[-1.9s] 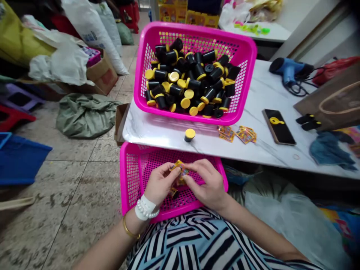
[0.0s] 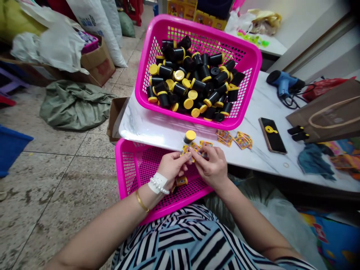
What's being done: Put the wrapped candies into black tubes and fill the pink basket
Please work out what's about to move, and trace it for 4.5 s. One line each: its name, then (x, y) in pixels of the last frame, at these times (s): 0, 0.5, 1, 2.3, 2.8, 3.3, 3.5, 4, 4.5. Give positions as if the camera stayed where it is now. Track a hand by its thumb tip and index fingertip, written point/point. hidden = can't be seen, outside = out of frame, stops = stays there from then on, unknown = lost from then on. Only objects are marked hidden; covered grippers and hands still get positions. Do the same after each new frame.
black tube with yellow cap: (190, 137) (190, 137) (190, 137) (173, 172) (175, 172) (186, 167) (178, 170) (177, 177) (177, 174)
yellow printed wrapper sleeve: (190, 157) (179, 186) (175, 182) (160, 174) (161, 172) (165, 170) (165, 171) (165, 175) (164, 175)
left hand: (193, 154)/(190, 161) (180, 185)/(178, 192) unknown
right hand: (197, 158)/(190, 149) (186, 182)/(182, 173) (176, 175)/(177, 186) (174, 178)/(172, 166) (173, 177)/(175, 168) (183, 172)/(187, 164) (175, 176)/(180, 167) (175, 184)/(175, 173) (174, 183)/(177, 172)

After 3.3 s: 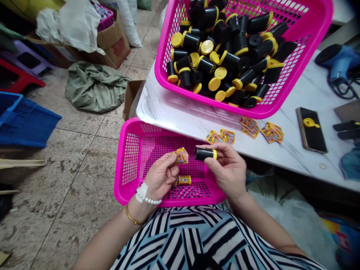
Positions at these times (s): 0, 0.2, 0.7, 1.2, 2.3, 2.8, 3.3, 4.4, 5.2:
black tube with yellow cap: (206, 154) (196, 157) (194, 163) (194, 161) (182, 168) (185, 172) (185, 174) (189, 156) (189, 156)
yellow printed wrapper sleeve: (181, 155) (181, 156) (181, 160) (180, 160) (179, 168) (182, 172) (184, 173) (189, 156) (189, 156)
yellow printed wrapper sleeve: (214, 138) (214, 138) (214, 138) (214, 138) (214, 138) (214, 138) (214, 138) (214, 135) (186, 166)
left hand: (179, 155)/(180, 156) (180, 156)/(178, 159) (178, 157)/(179, 159) (181, 159)/(181, 163) (190, 175)/(188, 164) (187, 174)/(190, 166) (183, 160)/(185, 167) (182, 162)/(181, 160) (182, 162)/(179, 167)
right hand: (203, 159)/(208, 150) (194, 162)/(199, 153) (192, 170)/(193, 159) (191, 169)/(195, 158) (189, 178)/(187, 162) (188, 180)/(191, 169) (191, 178)/(188, 167) (218, 144)/(213, 135) (189, 159)/(191, 169)

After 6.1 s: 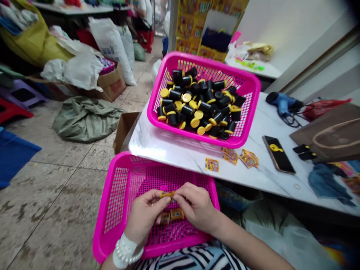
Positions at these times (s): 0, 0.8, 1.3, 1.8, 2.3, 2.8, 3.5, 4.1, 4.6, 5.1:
black tube with yellow cap: hidden (205, 123) (181, 191) (180, 195) (181, 193) (180, 193) (167, 205) (170, 207) (171, 209) (175, 209)
yellow printed wrapper sleeve: (168, 195) (166, 190) (170, 190) (170, 193) (169, 194) (169, 192) (164, 204) (168, 207) (169, 209) (173, 209)
left hand: (171, 197)/(169, 200) (166, 191)/(168, 192) (170, 191)/(168, 192) (168, 190)/(168, 192) (167, 191)/(165, 194) (167, 191)/(165, 190) (175, 203)/(175, 194) (176, 209)/(177, 200) (174, 212)/(177, 200) (172, 207)/(173, 209)
right hand: (180, 193)/(176, 197) (197, 130)/(200, 122) (184, 195)/(180, 185) (183, 200)/(183, 192) (183, 196)/(183, 190) (180, 201)/(181, 188) (176, 210)/(169, 196) (176, 217)/(174, 206) (176, 208)/(175, 204) (179, 214)/(176, 203)

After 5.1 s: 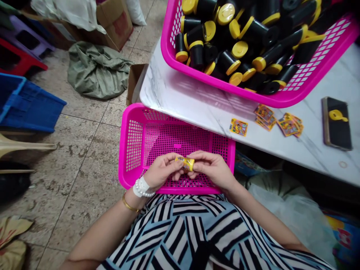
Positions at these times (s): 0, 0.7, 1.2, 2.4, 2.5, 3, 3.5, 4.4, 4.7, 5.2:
black tube with yellow cap: (187, 164) (185, 171) (184, 170) (176, 153) (169, 154) hidden hidden hidden hidden hidden
yellow printed wrapper sleeve: (185, 163) (184, 169) (183, 169) (177, 153) (169, 154) hidden hidden hidden hidden hidden
yellow printed wrapper sleeve: (238, 127) (238, 127) (238, 127) (238, 127) (238, 127) (243, 124) (241, 123) (203, 141) (195, 142) (192, 143)
left hand: (184, 162)/(185, 163) (184, 161)/(183, 168) (183, 157)/(188, 165) (178, 153)/(172, 147) (174, 152)/(165, 141) (223, 142)/(212, 143) (224, 146)/(213, 146) (191, 141)/(189, 146) (188, 144)/(188, 147) (183, 145)/(181, 143)
right hand: (191, 168)/(188, 159) (188, 175)/(185, 168) (190, 178)/(185, 180) (221, 145)/(231, 124) (228, 139)/(240, 120) (242, 132)/(234, 132) (243, 123)/(242, 126) (203, 140)/(205, 149) (198, 140)/(195, 149) (192, 144)/(190, 149)

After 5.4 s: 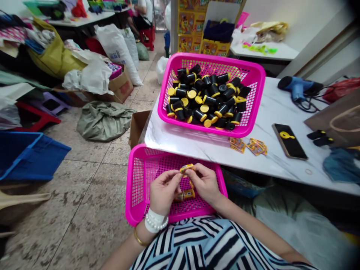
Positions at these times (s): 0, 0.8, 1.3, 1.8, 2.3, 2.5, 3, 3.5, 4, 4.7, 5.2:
black tube with yellow cap: hidden hidden (206, 122) (191, 164) (189, 173) (188, 175) (189, 171) (189, 179) (183, 184) (187, 185) (186, 183)
yellow printed wrapper sleeve: (187, 169) (182, 174) (177, 175) (178, 174) (180, 173) (179, 174) (180, 173) (179, 177) (179, 184) (186, 184) (184, 182)
left hand: (181, 175)/(180, 174) (178, 175)/(178, 175) (176, 174)/(174, 179) (177, 174)/(179, 174) (179, 173)/(177, 173) (177, 172)/(176, 174) (179, 174)/(179, 177) (184, 182)/(181, 169) (187, 184)/(188, 178) (192, 191)/(193, 178) (189, 186)/(191, 180)
right hand: (187, 172)/(186, 175) (181, 177)/(186, 186) (198, 123)/(201, 116) (194, 168)/(190, 156) (193, 176)/(189, 167) (192, 177)/(188, 169) (191, 175)/(189, 168) (191, 186)/(189, 175) (188, 192)/(183, 176) (191, 186)/(190, 178) (189, 185)/(188, 181)

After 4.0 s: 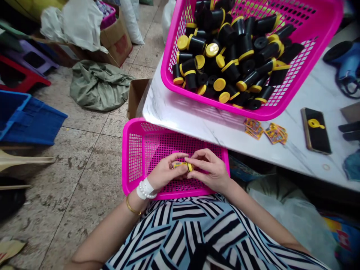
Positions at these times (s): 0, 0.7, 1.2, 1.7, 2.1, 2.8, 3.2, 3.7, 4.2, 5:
black tube with yellow cap: (183, 167) (188, 168) (187, 165) (186, 167) (184, 168) (186, 169) (184, 173) (180, 172) (187, 176) (183, 175)
yellow printed wrapper sleeve: (179, 166) (187, 168) (185, 165) (185, 167) (182, 167) (185, 169) (182, 173) (179, 172) (186, 175) (184, 173)
left hand: (189, 167)/(190, 160) (193, 175)/(196, 161) (191, 169)/(194, 163) (184, 162)/(182, 166) (189, 172)/(187, 160) (186, 174)/(189, 164) (188, 177)/(184, 179) (186, 174)/(185, 170) (185, 169)/(185, 176) (184, 163)/(180, 174)
right hand: (188, 175)/(185, 158) (193, 169)/(192, 161) (190, 168)/(189, 163) (190, 173)/(189, 163) (193, 174)/(190, 163) (192, 171)/(190, 165) (190, 174)/(186, 167) (188, 177)/(186, 167) (190, 181)/(186, 170) (189, 178)/(186, 175)

